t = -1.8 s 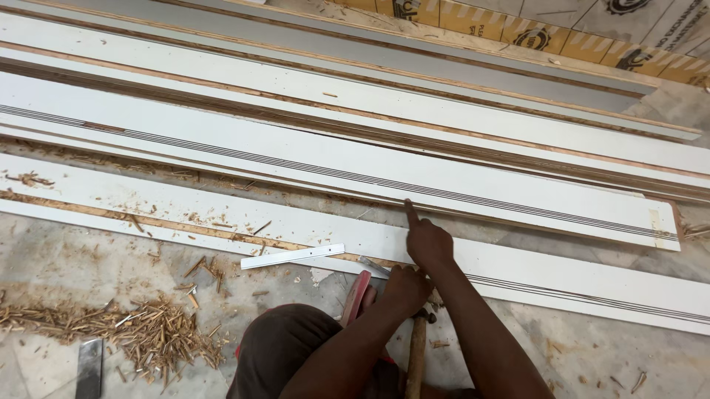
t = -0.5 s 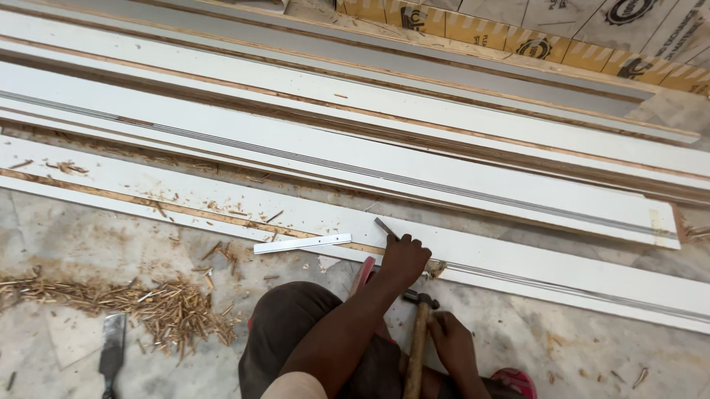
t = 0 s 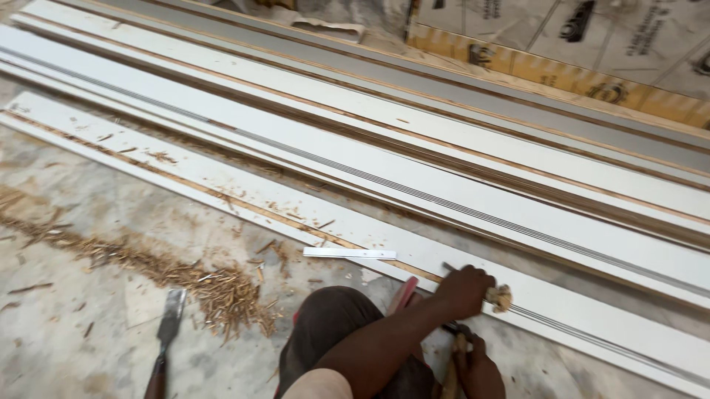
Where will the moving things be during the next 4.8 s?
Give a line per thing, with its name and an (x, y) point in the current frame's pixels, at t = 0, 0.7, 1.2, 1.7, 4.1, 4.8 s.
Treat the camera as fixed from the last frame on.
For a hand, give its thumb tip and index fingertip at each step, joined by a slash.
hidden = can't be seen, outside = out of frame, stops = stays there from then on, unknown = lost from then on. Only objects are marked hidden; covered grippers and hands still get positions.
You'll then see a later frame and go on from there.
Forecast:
narrow chisel with green band and frayed wooden handle: (476, 284) (478, 291) (477, 275) (474, 268) (558, 250) (529, 271)
ball-peen hammer with wooden handle: (455, 369) (460, 339) (462, 381) outside (557, 360) (478, 382)
left hand: (478, 297)/(490, 288) (512, 310)/(502, 289) (505, 286)/(494, 277) (500, 278)/(484, 272) (578, 270)/(572, 237) (563, 289)/(544, 261)
right hand: (456, 349)/(470, 334) (451, 317)/(462, 316) (458, 351)/(459, 356) (464, 353)/(471, 374) (562, 394)/(553, 390) (470, 380)/(466, 382)

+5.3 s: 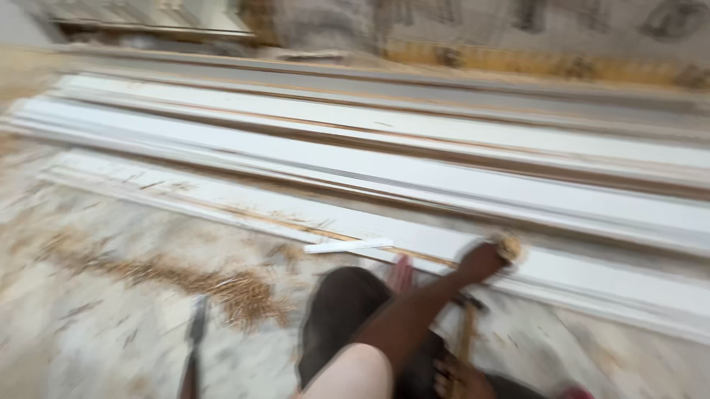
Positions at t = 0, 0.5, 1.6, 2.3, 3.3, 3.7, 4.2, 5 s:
narrow chisel with green band and frayed wooden handle: (495, 255) (524, 272) (508, 255) (509, 251) (512, 252) (514, 254) (514, 258) (521, 259)
ball-peen hammer with wooden handle: (466, 348) hidden (475, 371) (481, 378) (556, 330) (563, 336) (570, 339) (571, 357)
left hand: (530, 265)/(522, 258) (547, 282)/(536, 252) (529, 266)/(525, 247) (530, 259)/(522, 240) (530, 264)/(525, 250) stops
right hand: (444, 348)/(441, 351) (421, 317)/(421, 324) (466, 357)/(464, 362) (472, 366)/(470, 368) (538, 337)/(559, 325) (544, 340)/(557, 339) (550, 344)/(559, 346) (553, 354)/(555, 354)

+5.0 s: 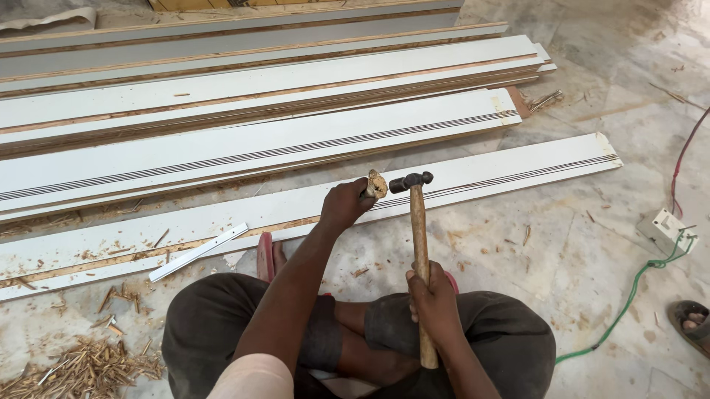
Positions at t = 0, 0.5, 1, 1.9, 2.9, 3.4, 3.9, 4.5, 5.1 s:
narrow chisel with green band and frayed wooden handle: (363, 195) (363, 194) (365, 196) (369, 195) (369, 195) (369, 193) (356, 185) (358, 184) (342, 197)
ball-peen hammer with wooden handle: (422, 266) (412, 267) (419, 271) (416, 282) (415, 291) (414, 279) (410, 278) (408, 280) (390, 287)
left hand: (374, 201)/(368, 189) (376, 200)/(371, 187) (377, 202)/(372, 191) (383, 203)/(376, 192) (381, 202)/(376, 188) (380, 202)/(373, 191) (380, 198)/(365, 171) (374, 200)/(363, 175) (350, 209)/(343, 186)
right hand: (409, 272)/(411, 269) (399, 278)/(403, 271) (405, 278)/(406, 273) (409, 278)/(401, 278) (406, 290)/(401, 290) (401, 294)/(403, 284) (399, 296)/(405, 283) (397, 296)/(402, 284) (382, 305)/(384, 291)

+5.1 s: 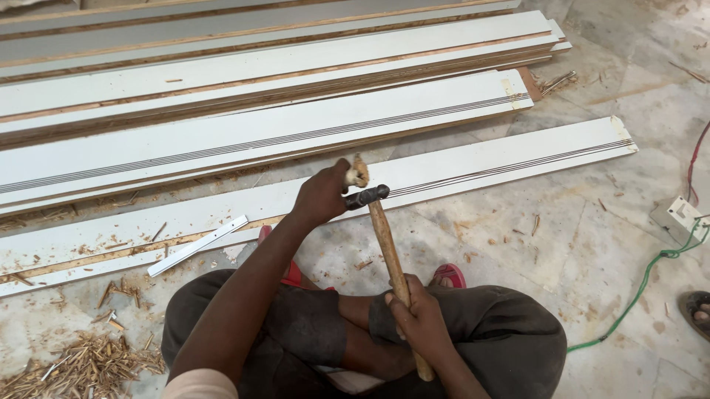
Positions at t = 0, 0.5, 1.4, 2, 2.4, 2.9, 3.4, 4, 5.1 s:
narrow chisel with green band and frayed wooden handle: (345, 184) (322, 180) (351, 188) (350, 187) (363, 183) (363, 182) stops
left hand: (354, 196)/(346, 172) (342, 180)/(335, 169) (368, 190)/(363, 178) (365, 189)/(358, 180) (378, 188)/(370, 175) (377, 188)/(371, 175) stops

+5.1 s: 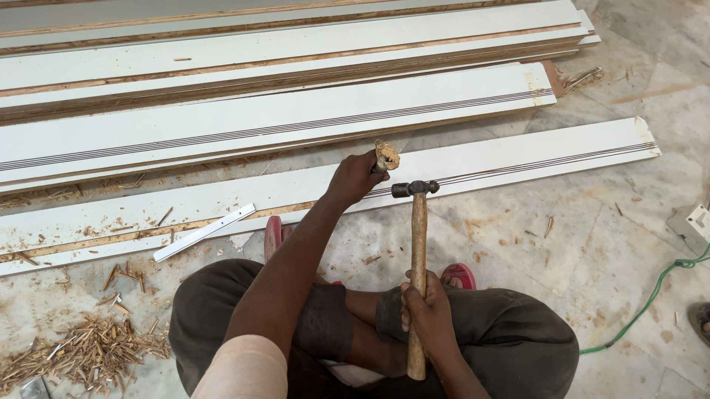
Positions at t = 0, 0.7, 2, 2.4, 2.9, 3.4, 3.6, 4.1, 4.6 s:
narrow chisel with green band and frayed wooden handle: (373, 171) (373, 173) (378, 184) (372, 211) (385, 222) (377, 228) stops
ball-peen hammer with wooden handle: (418, 275) (418, 274) (443, 256) (413, 254) (402, 225) stops
short white channel strip with holes: (204, 232) (204, 232) (204, 232) (204, 232) (204, 232) (211, 211) (216, 208) (217, 217) (215, 208)
left hand: (388, 176)/(385, 163) (390, 178)/(385, 163) (389, 188)/(388, 172) (380, 227)/(383, 226) (267, 205)/(268, 177) (209, 215)/(224, 205) (224, 211)/(237, 201) (241, 229)/(243, 216) (240, 220)/(245, 211)
right hand: (405, 284)/(406, 275) (404, 282)/(405, 273) (434, 259)/(428, 254) (418, 255)/(442, 229) (389, 241)/(392, 237) (383, 244)/(386, 240) stops

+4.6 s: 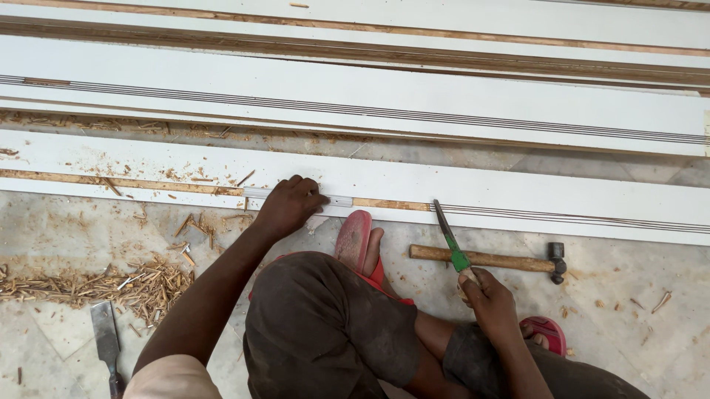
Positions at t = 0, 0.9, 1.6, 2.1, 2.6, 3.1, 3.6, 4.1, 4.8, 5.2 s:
narrow chisel with green band and frayed wooden handle: (459, 258) (459, 258) (462, 260) (462, 258) (464, 259) (469, 257) (465, 256) (460, 252) (468, 157) (467, 185)
short white channel strip with holes: (298, 197) (298, 197) (307, 201) (316, 200) (330, 200) (322, 200) (297, 196) (302, 203) stops
left hand: (317, 208)/(323, 200) (323, 206)/(320, 203) (330, 207)/(338, 200) (335, 211)/(345, 203) (333, 223)/(336, 201) (324, 218)/(328, 201) (293, 217)/(300, 197) (330, 195)/(331, 173) (485, 176)/(484, 166) (489, 195)/(491, 184)
right hand: (463, 278)/(466, 272) (465, 279)/(466, 275) (468, 280)/(469, 276) (469, 279)/(469, 273) (472, 280)/(472, 273) (475, 277)/(474, 272) (470, 276)/(471, 268) (464, 272)/(468, 263) (481, 252)/(494, 265) (487, 260)/(484, 263)

